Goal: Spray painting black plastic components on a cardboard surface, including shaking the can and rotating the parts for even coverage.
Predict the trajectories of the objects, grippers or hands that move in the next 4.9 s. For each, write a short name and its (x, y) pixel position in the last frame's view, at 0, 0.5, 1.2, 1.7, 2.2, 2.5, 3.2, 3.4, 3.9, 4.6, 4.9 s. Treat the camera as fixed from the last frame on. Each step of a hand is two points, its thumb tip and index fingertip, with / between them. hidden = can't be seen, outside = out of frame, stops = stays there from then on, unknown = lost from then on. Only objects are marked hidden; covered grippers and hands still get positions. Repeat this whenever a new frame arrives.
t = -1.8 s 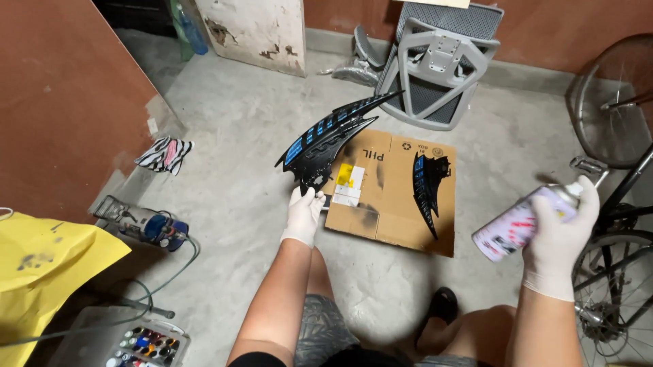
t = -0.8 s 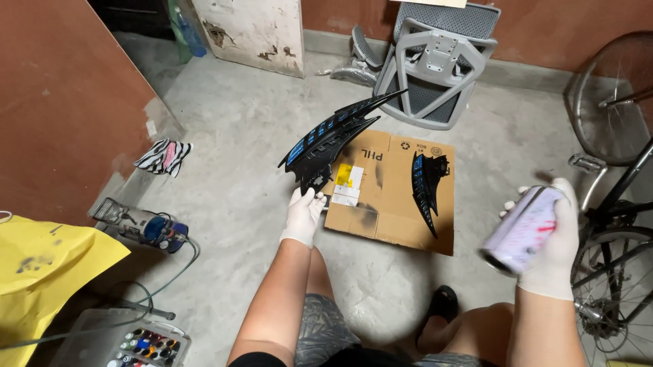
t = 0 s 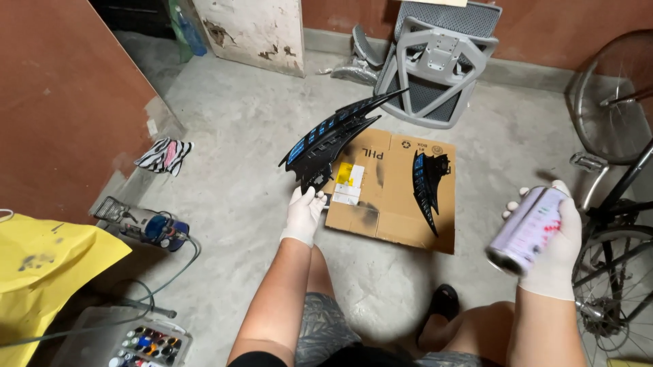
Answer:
lilac spray paint can: (527, 229) (470, 270) (525, 241) (459, 243) (544, 217) (539, 213) (516, 228) (476, 245) (465, 265) (470, 266) (502, 261)
right hand: (550, 198)/(564, 182) (480, 239)/(491, 227) (540, 221)/(540, 221) (485, 221)/(501, 204) (565, 204)/(560, 208) (576, 211)/(590, 208) (549, 227)/(557, 225) (512, 243)/(544, 212) (483, 245)/(511, 216) (473, 263)/(492, 248) (550, 235)/(565, 229)

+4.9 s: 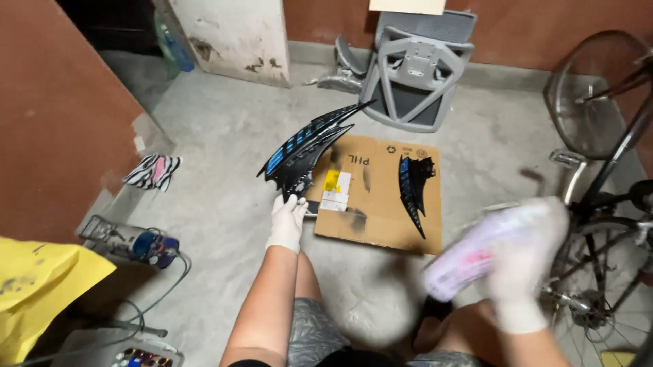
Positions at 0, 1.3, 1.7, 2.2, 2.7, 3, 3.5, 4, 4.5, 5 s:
large black and blue wing-shaped plastic part: (303, 152) (295, 152) (283, 149) (265, 145) (285, 145) (288, 142) (297, 155) (292, 156) (297, 157) (298, 150)
lilac spray paint can: (477, 254) (494, 246) (421, 210) (395, 95) (467, 172) (481, 193) (457, 242) (493, 219) (421, 253) (435, 246)
left hand: (296, 195)/(293, 189) (290, 196)/(287, 192) (285, 191)/(282, 191) (272, 191)/(270, 191) (286, 195)/(285, 190) (286, 194)/(284, 189) (289, 195)/(284, 192) stops
right hand: (520, 226)/(533, 220) (514, 241)/(509, 228) (416, 182)/(449, 154) (388, 73)/(420, 39) (475, 162)/(493, 159) (502, 186)/(528, 172) (461, 214)/(483, 188) (499, 199)/(516, 192) (428, 225)/(451, 196) (434, 228)/(462, 199)

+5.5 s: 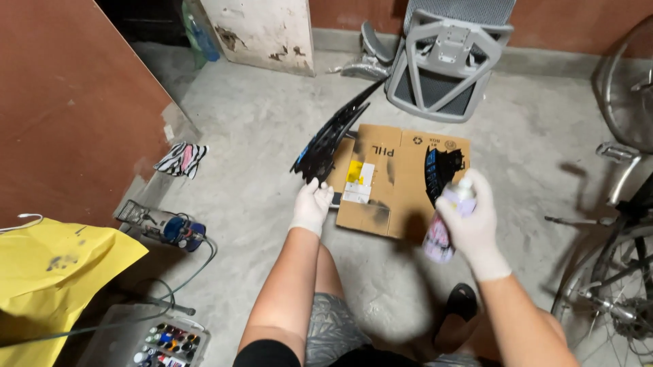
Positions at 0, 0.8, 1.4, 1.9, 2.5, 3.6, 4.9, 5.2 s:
large black and blue wing-shaped plastic part: (326, 141) (338, 72) (342, 76) (341, 77) (337, 73) (334, 69) (334, 72) (341, 70)
lilac spray paint can: (447, 222) (415, 116) (423, 115) (391, 145) (459, 107) (461, 99) (455, 112) (367, 150)
left hand: (317, 180)/(315, 183) (327, 113)/(321, 112) (327, 116)/(322, 116) (325, 117)/(320, 118) (320, 122)/(316, 115) (318, 119)/(315, 114) (314, 123)/(310, 117) (318, 117)/(314, 112)
right hand: (438, 201)/(470, 174) (409, 96)/(427, 64) (409, 91)/(435, 57) (370, 129)/(382, 91) (456, 79)/(486, 50) (457, 72)/(493, 42) (446, 83)/(475, 54) (344, 128)/(365, 83)

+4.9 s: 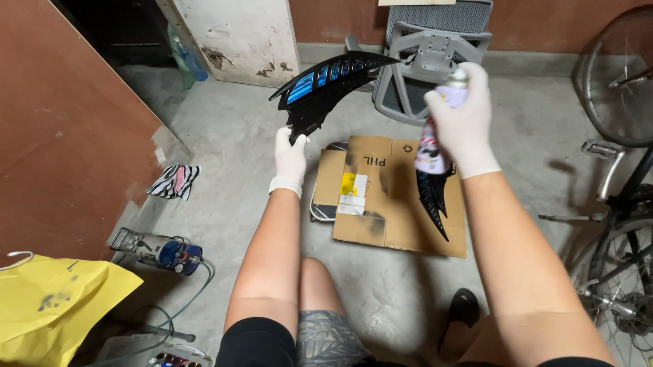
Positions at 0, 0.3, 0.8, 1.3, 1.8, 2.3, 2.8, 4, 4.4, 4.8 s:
large black and blue wing-shaped plastic part: (319, 90) (326, 87) (327, 96) (324, 92) (324, 88) (312, 89) (306, 79) (322, 84) (321, 81) (314, 82)
lilac spray paint can: (441, 124) (356, 170) (397, 140) (396, 146) (371, 171) (457, 123) (401, 133) (363, 155) (359, 170) (475, 123)
left hand: (303, 141)/(299, 134) (307, 134)/(303, 129) (300, 137)/(296, 131) (294, 132)/(290, 125) (296, 133)/(289, 126) (285, 137)/(278, 134) (285, 133)/(282, 123) (299, 134)/(292, 126) (300, 134)/(293, 127) (291, 138)/(287, 126)
right hand: (430, 97)/(455, 68) (332, 150)/(348, 105) (376, 113)/(398, 75) (372, 121)/(393, 78) (344, 157)/(361, 102) (449, 94)/(473, 68) (386, 112)/(402, 70) (337, 139)/(352, 92) (329, 159)/(345, 105) (476, 90)/(516, 54)

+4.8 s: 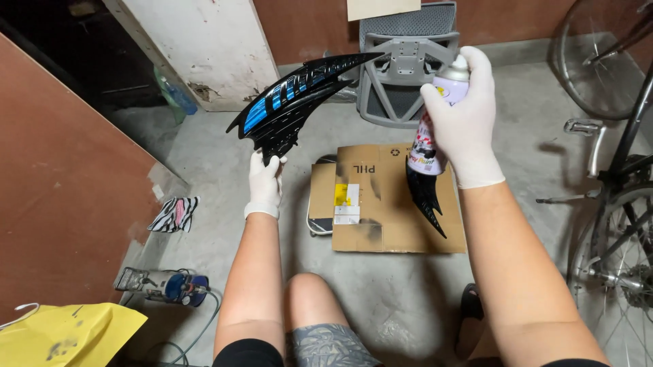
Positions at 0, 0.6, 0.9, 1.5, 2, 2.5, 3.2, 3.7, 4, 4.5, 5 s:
large black and blue wing-shaped plastic part: (289, 102) (304, 102) (298, 101) (301, 101) (299, 110) (306, 105) (312, 102) (311, 104) (321, 100) stops
lilac spray paint can: (437, 120) (281, 204) (354, 153) (375, 150) (341, 155) (322, 178) (329, 206) (375, 168) (321, 197) (322, 188) (354, 212)
left hand: (274, 157)/(269, 147) (289, 154)/(282, 148) (285, 154)/(278, 150) (289, 153)/(284, 150) (290, 151)/(286, 148) (293, 150)/(290, 146) (298, 151)/(296, 148) (298, 153)/(295, 149) (310, 154)/(305, 152) stops
right hand: (431, 90)/(461, 52) (266, 210)/(259, 168) (327, 136)/(338, 95) (352, 132)/(368, 91) (314, 136)/(327, 88) (294, 166)/(300, 114) (309, 205)/(311, 165) (353, 147)/(375, 107) (296, 184)/(304, 145) (295, 174)/(300, 133) (330, 205)/(339, 161)

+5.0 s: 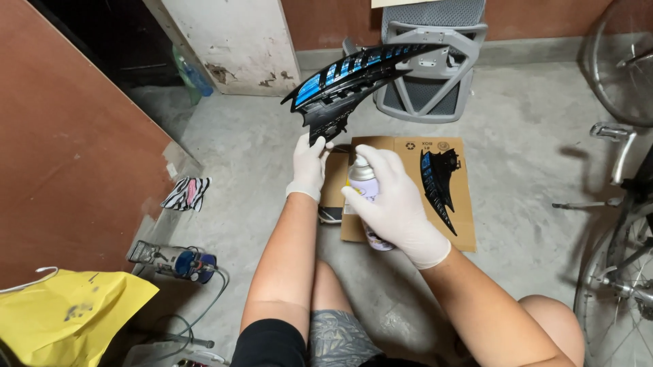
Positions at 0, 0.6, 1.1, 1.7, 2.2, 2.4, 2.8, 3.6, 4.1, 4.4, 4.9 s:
large black and blue wing-shaped plastic part: (342, 85) (337, 88) (336, 87) (339, 86) (337, 87) (335, 88) (335, 88) (319, 114) (339, 140) (338, 137) (334, 148)
lilac spray paint can: (369, 201) (393, 165) (338, 179) (405, 156) (341, 190) (396, 160) (431, 150) (441, 242) (445, 248) stops
left hand: (323, 138)/(320, 134) (322, 136)/(318, 134) (323, 141)/(319, 136) (324, 137)/(320, 136) (325, 140)/(322, 137) (323, 140)/(319, 137) (321, 140)/(317, 137) (310, 162)/(307, 161) (324, 184)/(320, 173) (325, 185)/(323, 175) (326, 189)/(323, 190)
right hand: (345, 192)/(358, 147) (371, 144)/(390, 107) (312, 165)/(317, 128) (385, 134)/(406, 98) (313, 175)/(321, 141) (378, 140)/(399, 105) (414, 124)/(448, 88) (422, 232)/(442, 195) (433, 237)/(453, 211) stops

